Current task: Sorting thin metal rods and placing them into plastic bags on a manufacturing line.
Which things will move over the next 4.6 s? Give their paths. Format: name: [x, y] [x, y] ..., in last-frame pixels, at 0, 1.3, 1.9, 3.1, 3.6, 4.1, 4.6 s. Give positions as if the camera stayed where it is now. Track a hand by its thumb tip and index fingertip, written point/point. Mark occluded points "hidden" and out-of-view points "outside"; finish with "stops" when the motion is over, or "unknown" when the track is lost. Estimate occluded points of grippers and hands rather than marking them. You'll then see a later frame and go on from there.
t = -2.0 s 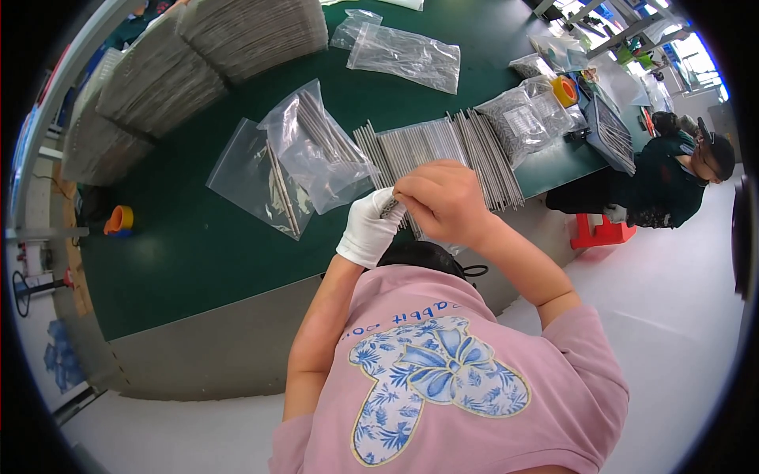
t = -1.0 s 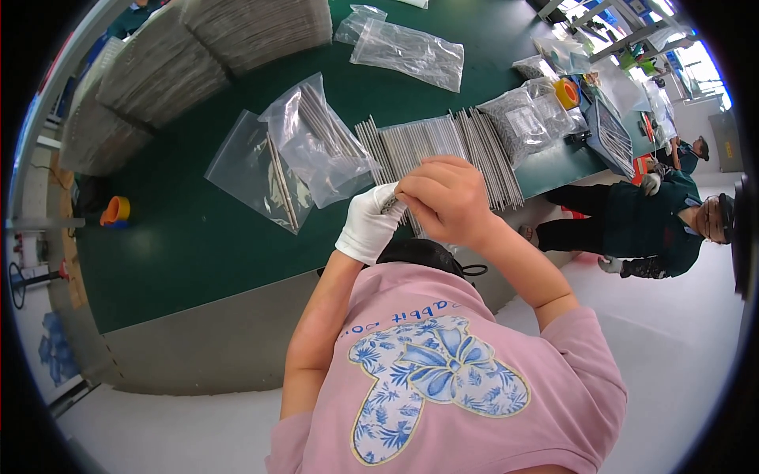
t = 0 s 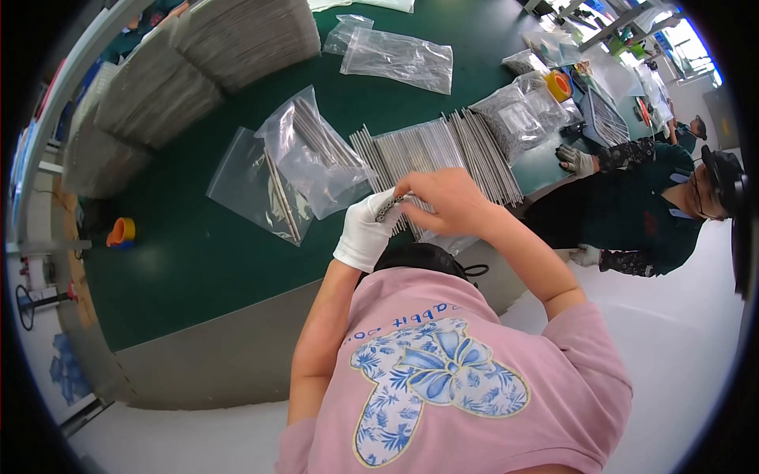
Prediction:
bundle of thin metal rods: [387, 210] [358, 218] [360, 222] [370, 211] [370, 213] [373, 219] [375, 237]
a few thin metal rods: hidden [512, 164] [482, 168] hidden hidden hidden hidden
left hand: [401, 206]/[402, 190] [356, 195]/[364, 185] [351, 203]/[358, 188] [388, 202]/[387, 194] [389, 205]/[389, 197] [392, 210]/[393, 206] [390, 227]/[395, 221]
right hand: [412, 197]/[406, 191] [539, 188]/[536, 187] [495, 194]/[497, 196] [384, 196]/[385, 190] [382, 202]/[382, 197] [382, 206]/[379, 203] [385, 234]/[382, 232]

